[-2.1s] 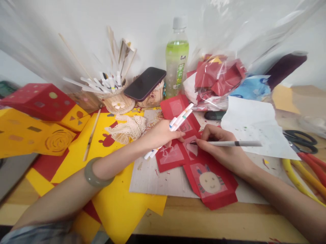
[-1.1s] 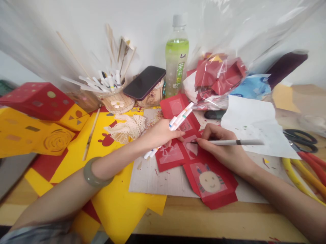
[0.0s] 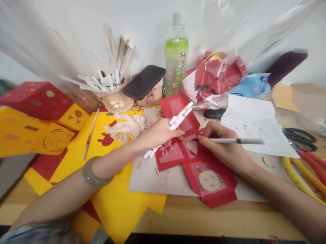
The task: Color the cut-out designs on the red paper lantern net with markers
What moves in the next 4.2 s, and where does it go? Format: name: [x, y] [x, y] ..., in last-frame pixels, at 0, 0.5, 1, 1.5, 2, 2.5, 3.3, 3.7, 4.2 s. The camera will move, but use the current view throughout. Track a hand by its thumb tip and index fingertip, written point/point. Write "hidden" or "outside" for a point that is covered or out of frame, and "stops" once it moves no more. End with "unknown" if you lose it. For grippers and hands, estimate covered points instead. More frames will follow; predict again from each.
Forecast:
white marker with gray band: [230, 141] [231, 140] [232, 140] [234, 139] [245, 135] [242, 133] [234, 138] [246, 128] [244, 130]
right hand: [200, 138]/[209, 141] [202, 137]/[211, 141] [202, 137]/[211, 141] [204, 136]/[213, 141] [208, 132]/[219, 138] [206, 133]/[218, 137] [208, 137]/[220, 140] [218, 119]/[230, 132] [230, 115]/[225, 130]

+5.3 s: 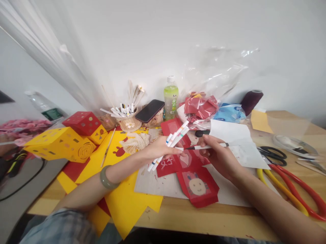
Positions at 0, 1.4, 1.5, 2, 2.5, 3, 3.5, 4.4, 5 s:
white marker with gray band: [211, 146] [256, 140] [256, 140] [229, 155] [223, 156] [211, 150] [194, 124] [175, 113] [169, 110]
bunch of white markers: [169, 144] [169, 146] [169, 147] [172, 146] [174, 147] [174, 144] [161, 132] [153, 129] [151, 127]
white scratch paper: [238, 142] [238, 142] [238, 142] [238, 142] [238, 142] [238, 142] [238, 142] [243, 137] [244, 138]
left hand: [186, 151]/[182, 150] [181, 150]/[180, 151] [181, 150]/[179, 151] [186, 152]/[185, 149] [191, 154]/[190, 159] [190, 151]/[186, 157] [177, 135]/[173, 137] [167, 126]/[164, 125] [163, 122]/[162, 122]
right hand: [202, 135]/[203, 149] [234, 140]/[244, 145] [233, 137]/[243, 144] [213, 145]/[213, 154] [205, 146]/[210, 158] [198, 139]/[196, 153] [210, 156]/[206, 153] [216, 146]/[214, 143] [197, 138]/[195, 139]

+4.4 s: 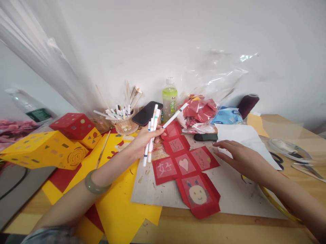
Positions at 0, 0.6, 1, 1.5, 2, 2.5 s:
red paper lantern net: [184, 164] [184, 164] [184, 164] [184, 162] [192, 151] [233, 130]
white marker with gray band: [174, 117] [169, 113] [168, 113] [166, 106] [151, 90] [152, 93]
bunch of white markers: [151, 134] [149, 131] [149, 131] [144, 126] [132, 118] [133, 119]
left hand: [166, 131]/[162, 130] [162, 126]/[160, 126] [162, 126]/[161, 128] [158, 121]/[157, 122] [145, 110]/[144, 109] [146, 111]/[145, 111]
right hand: [216, 151]/[213, 147] [197, 142]/[194, 143] [188, 140]/[187, 143] [190, 138]/[193, 144] [203, 123]/[208, 132] [247, 96]/[234, 104]

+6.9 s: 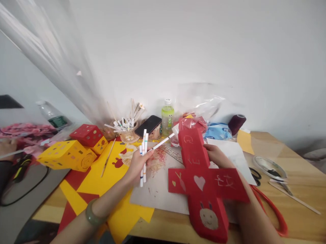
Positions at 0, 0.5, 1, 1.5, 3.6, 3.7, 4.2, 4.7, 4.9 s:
white marker with gray band: [161, 143] [167, 147] [167, 156] hidden hidden hidden hidden hidden hidden
bunch of white markers: [143, 157] [143, 163] [155, 167] [163, 157] [134, 108] [131, 110] [130, 114] [131, 115] [130, 117]
left hand: [154, 150]/[152, 151] [155, 153]/[153, 156] [169, 164]/[171, 162] [170, 168]/[170, 155] [121, 126]/[126, 123] [121, 126]/[126, 123] [120, 127]/[125, 124] [120, 129]/[126, 126] [120, 130]/[125, 128]

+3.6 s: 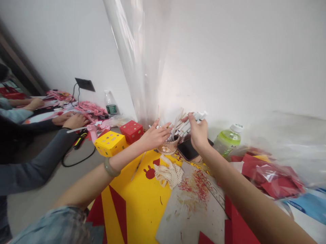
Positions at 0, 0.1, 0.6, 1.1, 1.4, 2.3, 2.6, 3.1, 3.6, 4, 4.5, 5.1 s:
red paper lantern net: [237, 230] [237, 230] [237, 230] [237, 230] [237, 230] [237, 230] [237, 230] [237, 230] outside hidden hidden outside
bunch of white markers: [188, 124] [183, 124] [178, 126] [178, 128] [177, 130] [173, 136] [168, 137] stops
left hand: [165, 137]/[171, 135] [165, 137]/[170, 135] [164, 138]/[169, 136] [163, 140]/[169, 138] [163, 142]/[168, 140] [166, 146]/[174, 145] [172, 158]/[180, 157] outside outside outside outside [231, 201]/[228, 185]
right hand: [190, 113]/[186, 119] [182, 114]/[180, 119] [176, 116]/[177, 117] [174, 119]/[180, 116] [181, 117]/[178, 120] [175, 128]/[177, 136] [193, 152]/[195, 154] [282, 240]/[273, 232] [266, 224]/[258, 219] [275, 230]/[264, 226] outside/[308, 243] outside

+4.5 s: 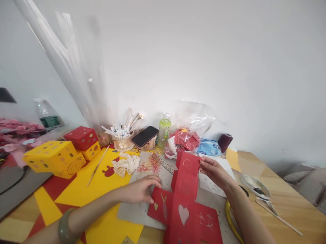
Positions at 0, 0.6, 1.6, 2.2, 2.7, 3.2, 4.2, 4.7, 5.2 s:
red paper lantern net: [184, 211] [177, 176] [175, 184] [170, 182] stops
roll of white tape: [255, 186] hidden [258, 187] [240, 183] [217, 196] [213, 185] [204, 184] [206, 195] [227, 182]
left hand: [154, 205]/[162, 191] [160, 154]/[162, 148] [169, 165]/[172, 165] [208, 197]/[212, 189] [209, 181]/[211, 185] [208, 185]/[208, 180] [205, 185]/[203, 176] [203, 191]/[207, 195] [204, 199]/[206, 199]
right hand: [200, 162]/[198, 162] [230, 161]/[225, 158] [260, 187]/[262, 190] [261, 191]/[255, 188] [236, 200]/[235, 218] [228, 185]/[223, 195] [217, 191]/[218, 202] [202, 213]/[206, 230] [207, 186]/[207, 183]

